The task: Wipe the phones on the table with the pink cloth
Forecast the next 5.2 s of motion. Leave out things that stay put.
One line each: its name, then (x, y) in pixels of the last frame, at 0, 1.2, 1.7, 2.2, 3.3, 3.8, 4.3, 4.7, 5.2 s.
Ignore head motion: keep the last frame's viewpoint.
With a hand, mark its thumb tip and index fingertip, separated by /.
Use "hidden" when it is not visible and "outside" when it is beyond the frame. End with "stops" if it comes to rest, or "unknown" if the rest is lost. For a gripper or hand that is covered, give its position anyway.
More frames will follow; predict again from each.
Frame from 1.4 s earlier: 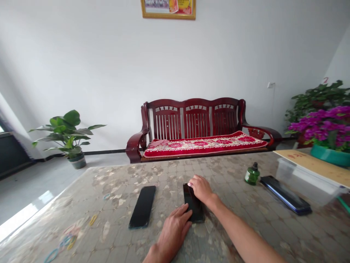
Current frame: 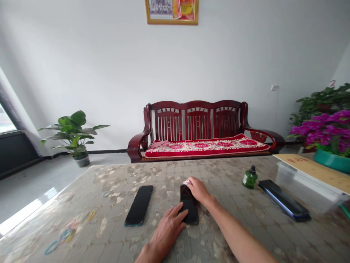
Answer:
black smartphone: (189, 204) (192, 205) (187, 196) (184, 198) (184, 199) (187, 194) (192, 192) (190, 188) (190, 186)
small pink cloth: (187, 183) (204, 187) (202, 183) (182, 194) (181, 194) (205, 183) (201, 186) (200, 182) (204, 184)
left hand: (183, 224)/(190, 212) (184, 225)/(187, 209) (177, 204)/(177, 206) (175, 202)/(175, 205) (176, 202)/(176, 205) (174, 201)/(174, 204) (191, 194)/(189, 195) (189, 190)/(186, 194) (189, 189)/(187, 195)
right hand: (189, 184)/(187, 184) (204, 188)/(202, 187) (203, 184)/(200, 183) (186, 194)/(182, 194) (184, 195)/(180, 195) (203, 185)/(200, 181) (201, 187)/(197, 184) (201, 183)/(196, 181) (200, 182)/(197, 182)

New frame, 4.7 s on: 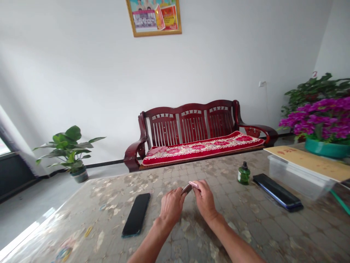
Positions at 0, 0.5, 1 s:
left hand: (184, 193)/(182, 198) (184, 192)/(183, 198) (185, 188)/(187, 179)

